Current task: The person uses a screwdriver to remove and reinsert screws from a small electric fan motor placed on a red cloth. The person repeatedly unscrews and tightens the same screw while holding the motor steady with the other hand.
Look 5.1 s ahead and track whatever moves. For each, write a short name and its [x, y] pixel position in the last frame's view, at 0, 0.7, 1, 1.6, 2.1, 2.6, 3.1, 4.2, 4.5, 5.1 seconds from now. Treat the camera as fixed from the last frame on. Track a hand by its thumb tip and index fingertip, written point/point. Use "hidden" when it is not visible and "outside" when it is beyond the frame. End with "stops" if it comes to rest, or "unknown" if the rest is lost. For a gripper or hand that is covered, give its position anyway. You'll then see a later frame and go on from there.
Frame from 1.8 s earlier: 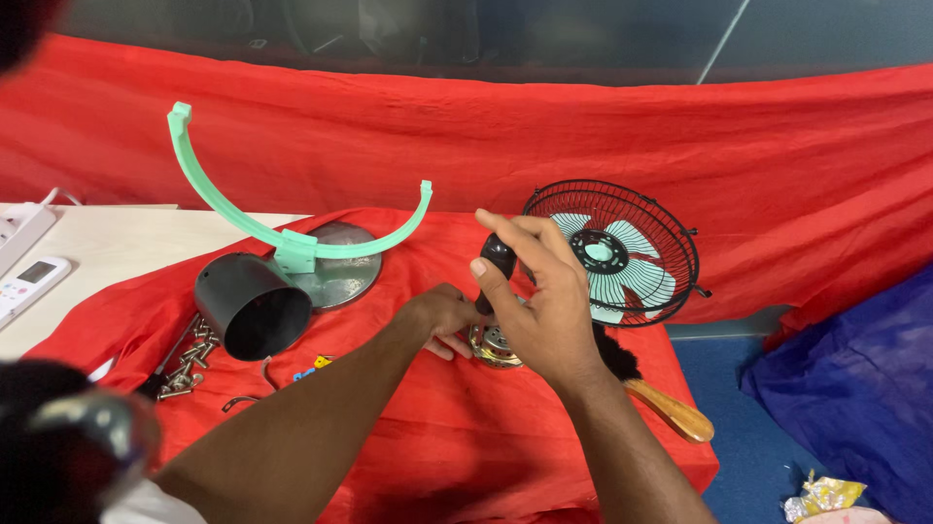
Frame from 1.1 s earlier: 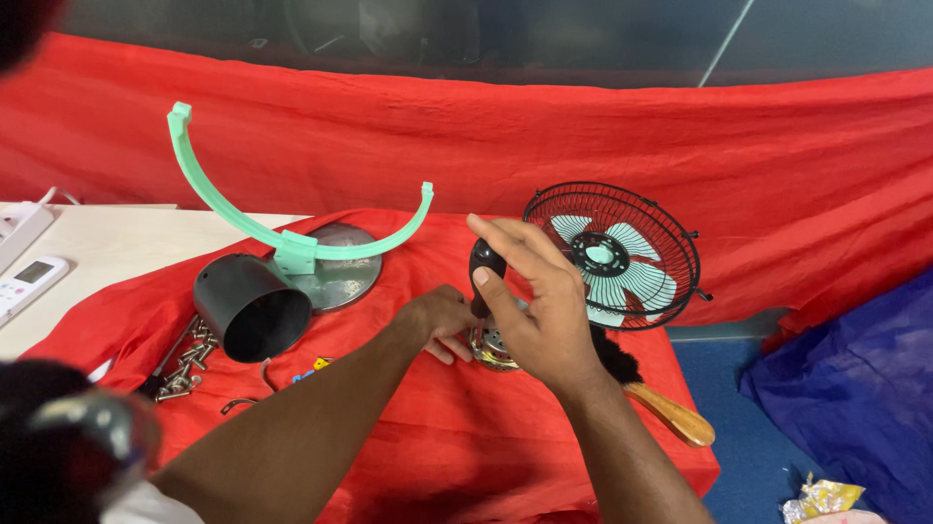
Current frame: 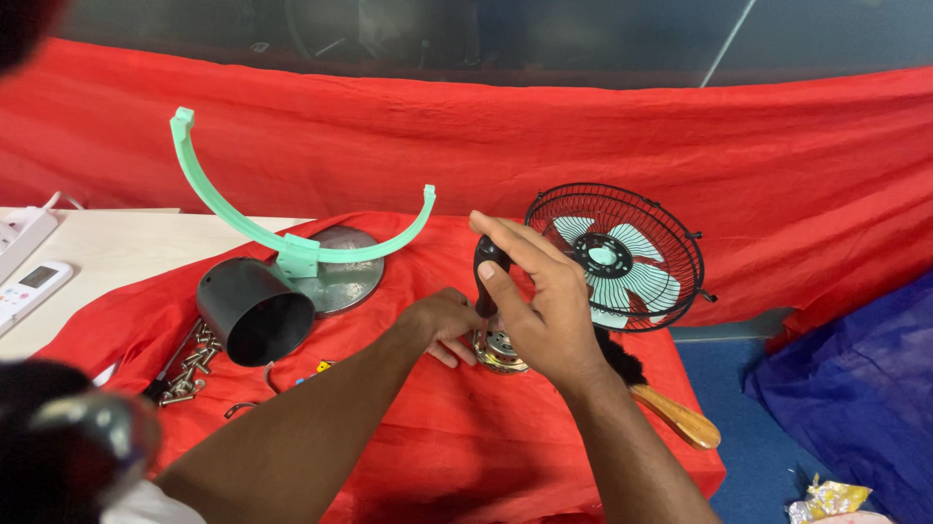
right hand: [487, 268]/[479, 218] [498, 261]/[484, 216] [486, 265]/[479, 225] [488, 259]/[475, 220] [487, 263]/[474, 215] [481, 265]/[486, 228] [478, 271]/[481, 238] [480, 275]/[483, 237] [491, 274]/[482, 225] [468, 279]/[463, 238]

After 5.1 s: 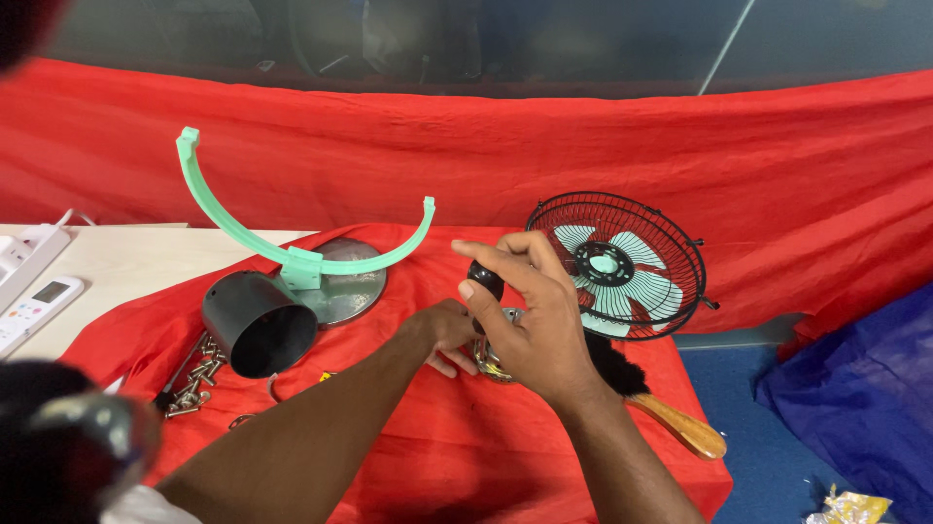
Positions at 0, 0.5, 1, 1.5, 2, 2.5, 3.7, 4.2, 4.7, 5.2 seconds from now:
right hand: [467, 288]/[462, 248] [467, 287]/[467, 240] [477, 281]/[485, 228] [482, 290]/[484, 228] [475, 288]/[464, 232] [479, 281]/[467, 237] [468, 282]/[475, 244] [472, 287]/[477, 246] [478, 277]/[482, 239] [475, 282]/[482, 238]

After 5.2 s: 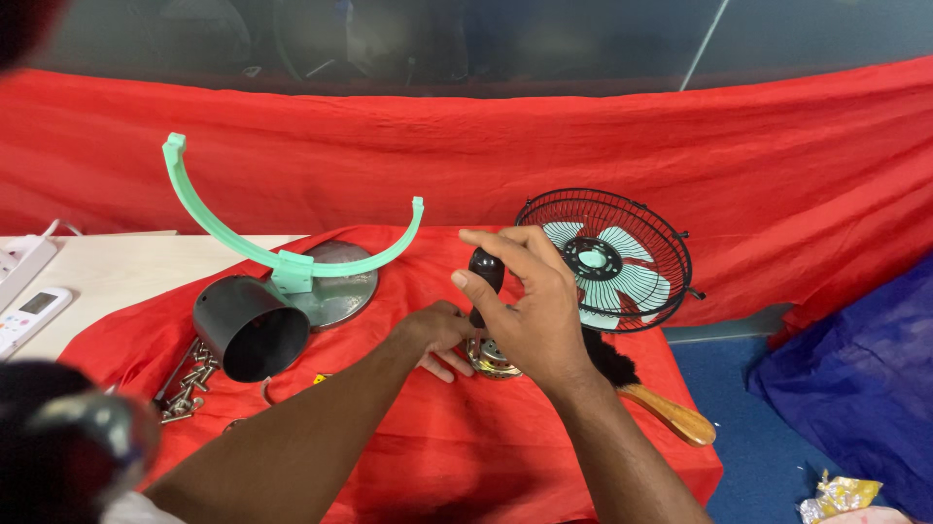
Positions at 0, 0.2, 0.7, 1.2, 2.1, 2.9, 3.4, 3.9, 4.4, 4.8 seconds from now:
black-handled screwdriver: [483, 288] [479, 289] [482, 287] [483, 284] [483, 284] [482, 288] [482, 288] [485, 289] [491, 294] [523, 303]
right hand: [461, 278]/[467, 235] [475, 279]/[467, 227] [471, 275]/[468, 226] [470, 271]/[472, 226] [476, 272]/[478, 227] [463, 275]/[462, 235] [471, 288]/[464, 241] [474, 292]/[460, 248] [476, 296]/[476, 253] [506, 293]/[527, 253]

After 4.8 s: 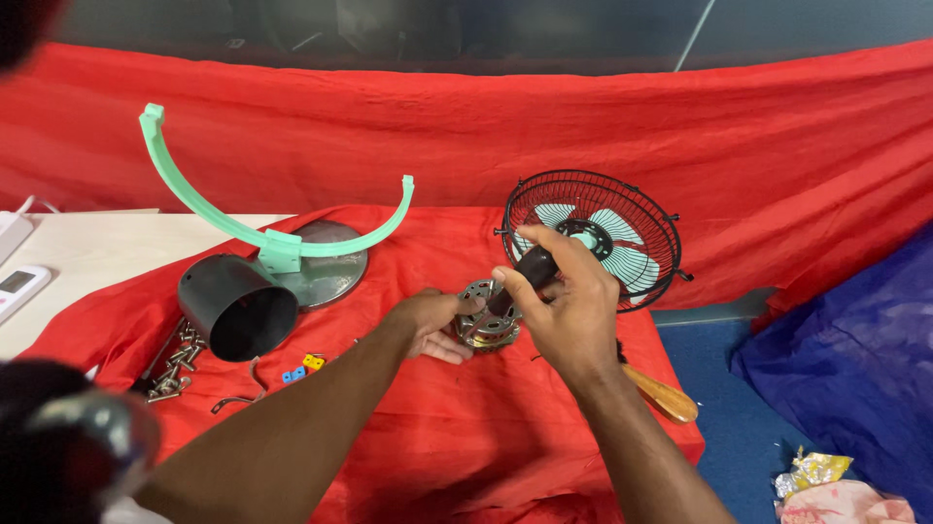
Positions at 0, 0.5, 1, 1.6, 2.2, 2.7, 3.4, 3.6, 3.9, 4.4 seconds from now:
black-handled screwdriver: [520, 281] [496, 269] [484, 274] [495, 265] [480, 268] [472, 280] [510, 274] [494, 277] [486, 282] [525, 272]
left hand: [481, 300]/[477, 317] [476, 305]/[477, 316] [480, 302]/[480, 319] [482, 306]/[479, 321] [475, 304]/[481, 318] [495, 297]/[502, 295] [479, 310]/[479, 282] [486, 308]/[480, 285] [502, 318]/[497, 294] [493, 315]/[494, 278]
right hand: [503, 271]/[525, 231] [470, 279]/[479, 207] [472, 286]/[443, 223] [486, 272]/[461, 206] [457, 272]/[455, 209] [461, 288]/[444, 245] [480, 266]/[501, 221] [480, 277]/[480, 220] [473, 289]/[467, 245] [503, 260]/[525, 222]

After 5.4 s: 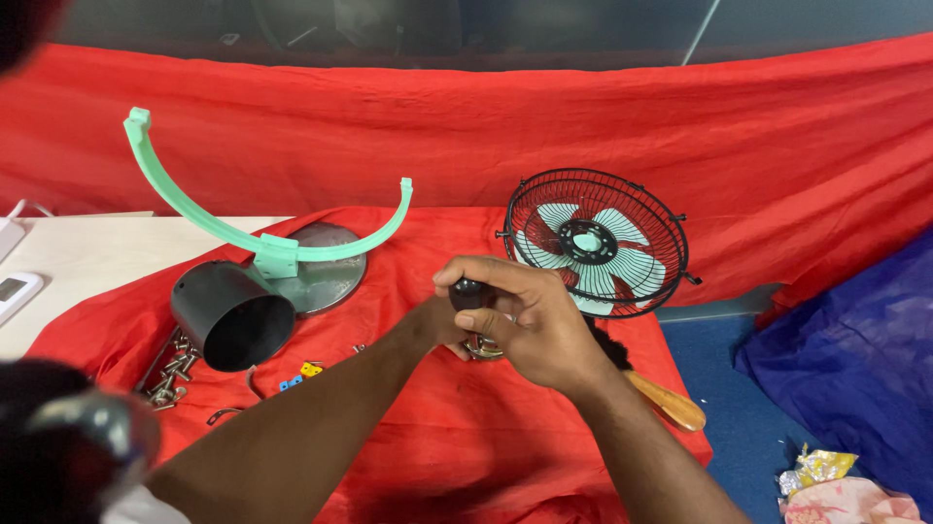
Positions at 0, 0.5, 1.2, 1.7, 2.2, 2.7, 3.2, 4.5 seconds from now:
black-handled screwdriver: [469, 298] [489, 287] [523, 285] [492, 284] [487, 286] [518, 275] [487, 297] [497, 291]
left hand: [507, 321]/[517, 312] [511, 308]/[516, 308] [497, 317]/[506, 286] [507, 316]/[506, 310] [503, 323]/[505, 318] [499, 317]/[500, 282] [498, 310]/[506, 295] [508, 313]/[510, 301]
right hand: [462, 325]/[442, 286] [475, 289]/[469, 243] [497, 272]/[517, 230] [479, 288]/[472, 242] [468, 284]/[471, 241] [512, 270]/[510, 225] [483, 307]/[470, 248] [477, 301]/[481, 251]

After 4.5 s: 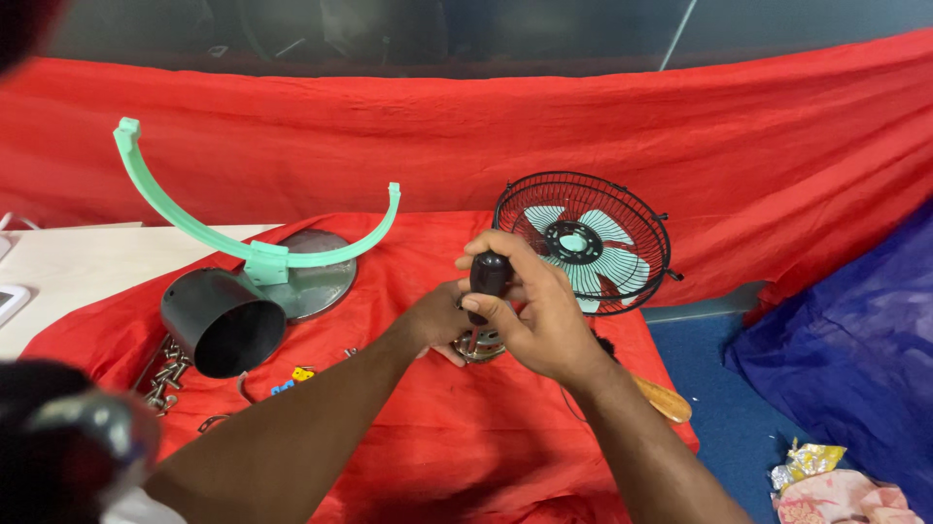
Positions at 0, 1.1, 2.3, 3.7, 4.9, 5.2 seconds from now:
black-handled screwdriver: [485, 288] [488, 279] [474, 271] [518, 294] [547, 323] [556, 327]
left hand: [499, 311]/[501, 300] [496, 312]/[495, 292] [499, 322]/[503, 292] [486, 314]/[463, 293] [341, 351]/[348, 333] [354, 345]/[351, 336]
right hand: [465, 298]/[468, 249] [478, 292]/[465, 245] [453, 279]/[454, 227] [489, 296]/[512, 253] [523, 319]/[542, 288] [529, 326]/[550, 293]

